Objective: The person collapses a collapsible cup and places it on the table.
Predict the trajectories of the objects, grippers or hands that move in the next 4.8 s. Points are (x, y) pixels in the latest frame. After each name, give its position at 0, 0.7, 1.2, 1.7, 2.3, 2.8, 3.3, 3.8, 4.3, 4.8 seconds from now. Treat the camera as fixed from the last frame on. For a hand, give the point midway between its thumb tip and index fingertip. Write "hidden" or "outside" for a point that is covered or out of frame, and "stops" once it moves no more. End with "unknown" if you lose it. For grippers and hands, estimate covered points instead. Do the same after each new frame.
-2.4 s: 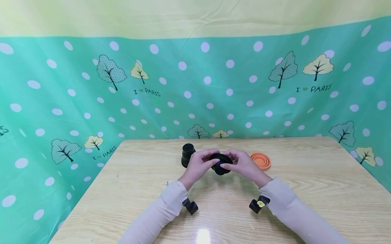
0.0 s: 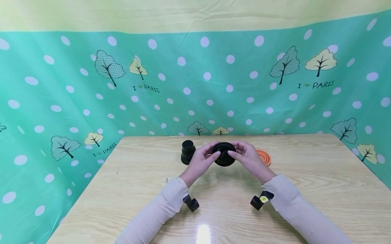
left hand: (218, 147) (219, 149) (220, 149) (218, 147) (216, 148) (217, 151) (216, 153) (217, 155) (219, 157) (216, 150)

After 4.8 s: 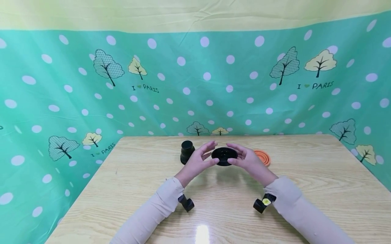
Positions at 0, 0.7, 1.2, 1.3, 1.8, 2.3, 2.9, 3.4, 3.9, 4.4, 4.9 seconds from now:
black collapsible cup: (187, 151) (187, 151) (187, 151) (187, 151) (187, 151) (187, 151) (187, 151) (191, 153) (191, 152) (196, 151) (204, 151)
left hand: (215, 150) (218, 155) (215, 153) (213, 153) (199, 146) (192, 145) (184, 142) (185, 144) (186, 145) (191, 145) (199, 146)

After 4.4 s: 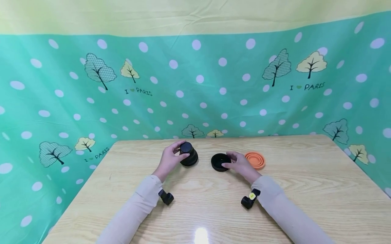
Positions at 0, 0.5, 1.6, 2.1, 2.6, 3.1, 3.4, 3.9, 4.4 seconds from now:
black collapsible cup: (188, 154) (196, 154) (211, 161) (214, 159) (212, 169) (215, 173) (215, 172) (216, 166) (218, 159)
left hand: (185, 147) (193, 149) (210, 158) (208, 159) (206, 154) (212, 161) (212, 162) (211, 157) (210, 153)
right hand: (223, 158) (217, 154) (218, 155) (221, 153) (218, 159) (217, 162) (215, 161) (215, 158) (222, 150)

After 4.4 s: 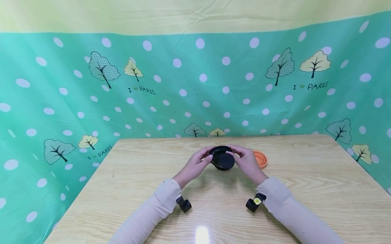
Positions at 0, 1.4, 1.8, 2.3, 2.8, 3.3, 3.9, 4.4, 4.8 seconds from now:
black collapsible cup: (222, 158) (218, 168) (218, 166) (220, 160) (220, 160) (219, 165) (218, 165) (220, 158) (220, 158)
right hand: (225, 149) (217, 161) (219, 160) (222, 155) (222, 154) (220, 157) (220, 158) (223, 153) (224, 152)

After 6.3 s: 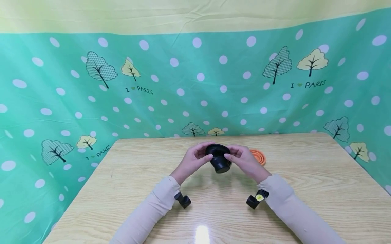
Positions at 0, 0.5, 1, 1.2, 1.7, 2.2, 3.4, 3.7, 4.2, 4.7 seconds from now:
left hand: (211, 150) (211, 150) (216, 153) (217, 154) (214, 151) (214, 151) (214, 152) (214, 155) (214, 157) (215, 151)

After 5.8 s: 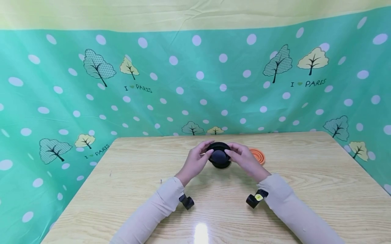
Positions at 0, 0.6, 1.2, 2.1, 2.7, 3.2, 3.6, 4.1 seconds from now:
black collapsible cup: (219, 154) (218, 158) (216, 153) (214, 156) (215, 157) (216, 152) (215, 152) (214, 162)
right hand: (222, 150) (215, 158) (217, 150) (214, 154) (214, 155) (218, 149) (217, 149) (213, 156)

